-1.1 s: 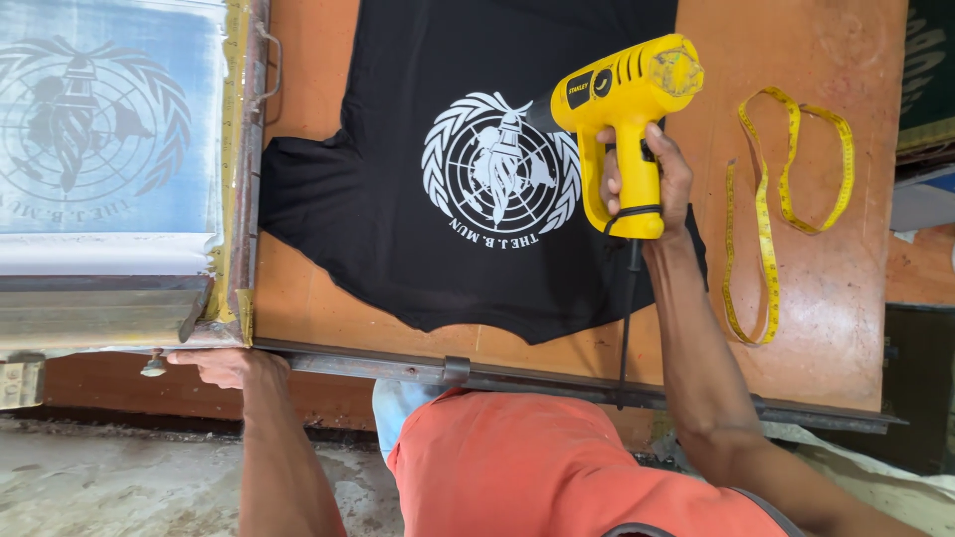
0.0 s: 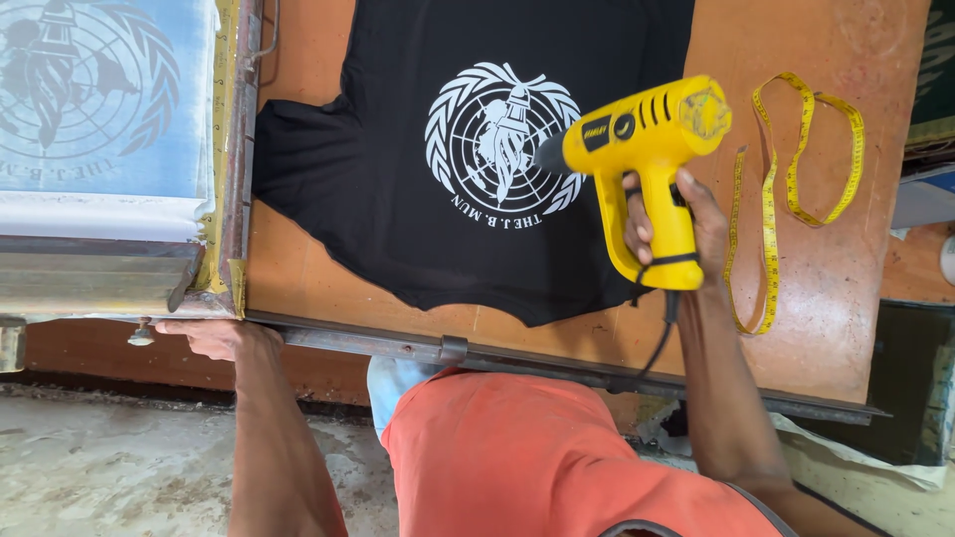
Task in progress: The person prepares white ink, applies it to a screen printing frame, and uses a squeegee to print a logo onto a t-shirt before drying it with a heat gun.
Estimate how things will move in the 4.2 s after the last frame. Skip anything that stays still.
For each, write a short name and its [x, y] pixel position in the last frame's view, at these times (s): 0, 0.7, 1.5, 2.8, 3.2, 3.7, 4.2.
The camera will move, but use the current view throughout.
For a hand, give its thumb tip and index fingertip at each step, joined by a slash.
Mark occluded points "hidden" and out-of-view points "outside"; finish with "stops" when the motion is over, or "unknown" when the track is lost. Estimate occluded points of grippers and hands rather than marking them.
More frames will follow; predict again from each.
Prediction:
right hand: [692, 167]/[635, 181] [630, 208]/[576, 224] [594, 128]/[546, 141] [617, 242]/[564, 252] [683, 256]/[623, 260] [740, 199]/[679, 204] [716, 83]/[663, 87]

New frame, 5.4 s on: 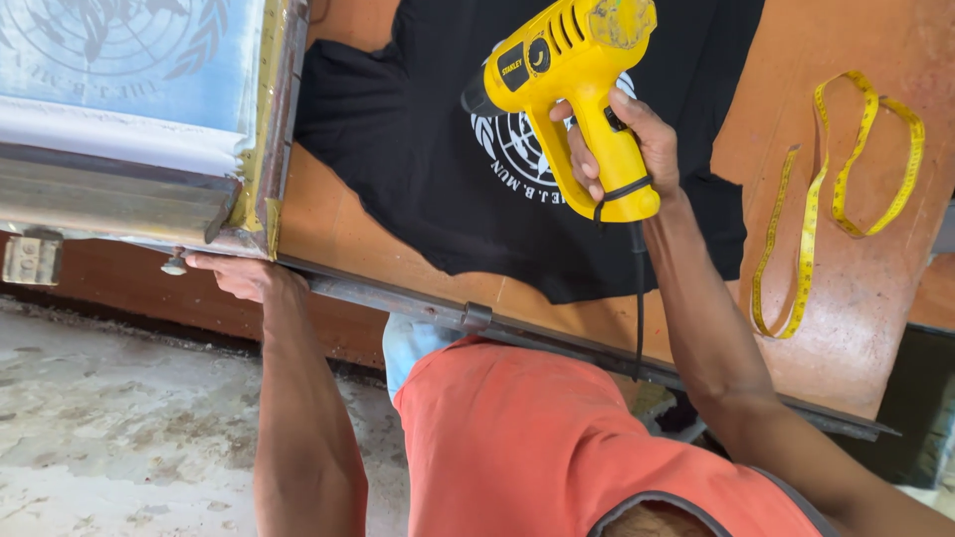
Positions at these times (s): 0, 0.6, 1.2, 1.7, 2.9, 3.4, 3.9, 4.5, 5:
left hand: [181, 262]/[230, 243] [180, 265]/[236, 240] [179, 260]/[226, 244] [179, 257]/[239, 243] [179, 256]/[220, 238] [177, 257]/[221, 238] [194, 225]/[223, 226] [354, 411]/[371, 422] [466, 470]/[476, 465]
right hand: [622, 90]/[564, 116] [649, 176]/[589, 193] [647, 53]/[590, 65] [769, 47]/[704, 57] [693, 254]/[634, 256] [814, 287]/[766, 203] [752, 446]/[762, 380] [853, 361]/[915, 357] [846, 264]/[906, 259]

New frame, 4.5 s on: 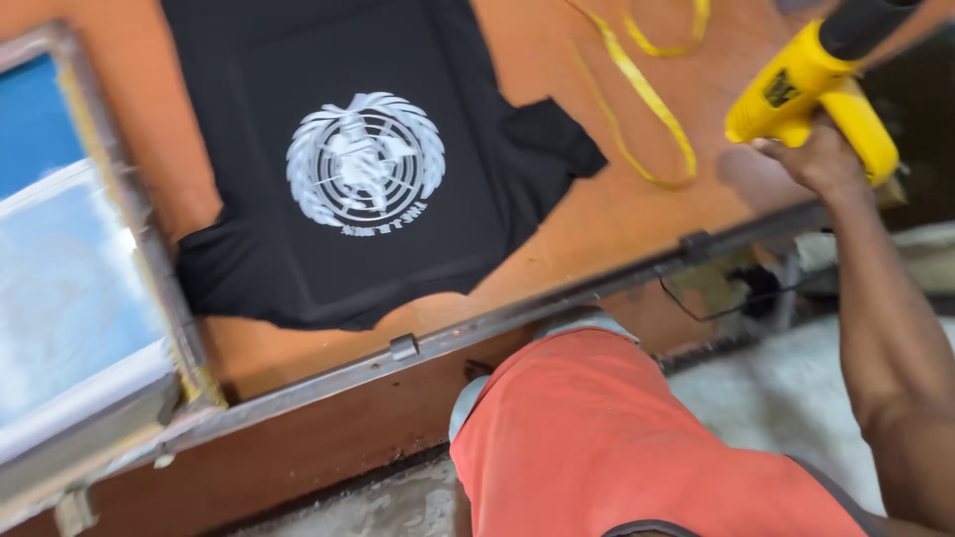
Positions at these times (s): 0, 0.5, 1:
left hand: [417, 483]/[443, 484] [529, 474]/[543, 465] [483, 440]/[494, 432]
right hand: [748, 151]/[797, 106] [705, 75]/[749, 32] [694, 70]/[734, 44]

